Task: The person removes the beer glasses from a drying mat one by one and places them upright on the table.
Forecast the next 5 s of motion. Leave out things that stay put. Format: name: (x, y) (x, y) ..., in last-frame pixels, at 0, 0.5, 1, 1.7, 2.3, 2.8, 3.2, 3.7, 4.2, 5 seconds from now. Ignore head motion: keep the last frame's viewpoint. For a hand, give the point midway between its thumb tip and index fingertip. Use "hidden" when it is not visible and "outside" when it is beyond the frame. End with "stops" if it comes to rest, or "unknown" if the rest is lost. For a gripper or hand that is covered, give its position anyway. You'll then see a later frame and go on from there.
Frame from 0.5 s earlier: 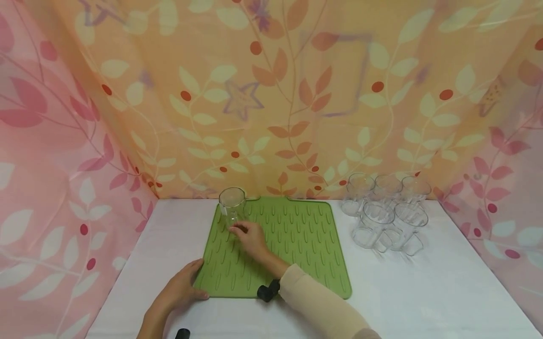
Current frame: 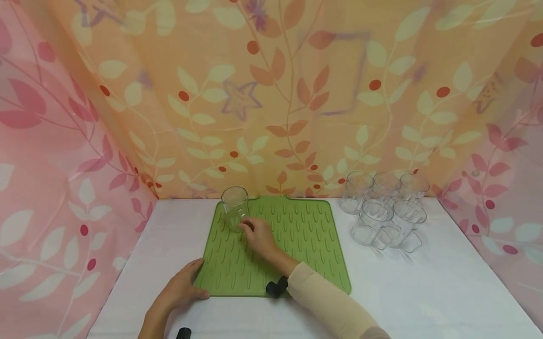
clear glass beer mug: (237, 208) (240, 209) (242, 211) (249, 214) (263, 210) (281, 212) (292, 219) (295, 224) stops
right hand: (237, 226) (248, 220) (253, 221) (263, 222) (279, 216) (299, 220) (311, 228) (313, 233) stops

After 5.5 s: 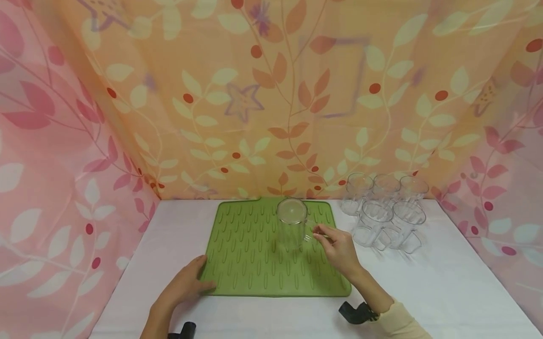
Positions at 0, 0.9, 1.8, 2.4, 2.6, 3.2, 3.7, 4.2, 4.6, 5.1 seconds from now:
clear glass beer mug: (292, 225) (281, 225) (277, 238) (274, 247) (274, 250) (274, 251) (274, 249) stops
left hand: (208, 272) (242, 243) (252, 231) (264, 246) (265, 248) stops
right hand: (312, 234) (307, 239) (298, 250) (295, 258) (296, 259) (293, 262) (292, 263) (300, 245) stops

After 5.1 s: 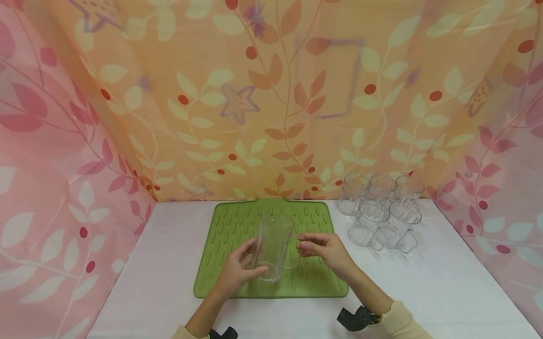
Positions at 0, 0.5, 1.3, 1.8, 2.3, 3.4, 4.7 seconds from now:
clear glass beer mug: (274, 248) (274, 248) (274, 249) (275, 248) (278, 243) (344, 191) (421, 176)
left hand: (261, 254) (262, 254) (261, 255) (263, 255) (262, 255) (224, 260) (204, 281)
right hand: (297, 243) (298, 243) (298, 244) (299, 244) (304, 241) (371, 200) (459, 190)

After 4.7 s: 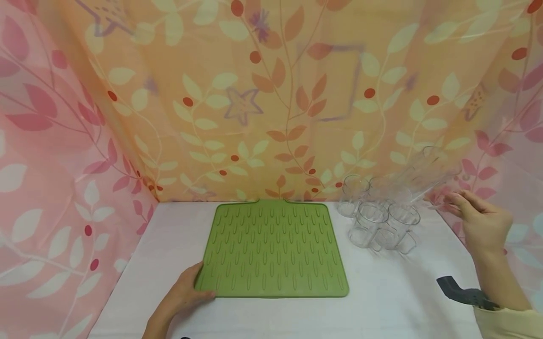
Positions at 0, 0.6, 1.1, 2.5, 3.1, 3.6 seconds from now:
clear glass beer mug: (419, 177) (446, 181) (460, 191) (426, 229) stops
right hand: (456, 191) (486, 193) (490, 205) (454, 246) stops

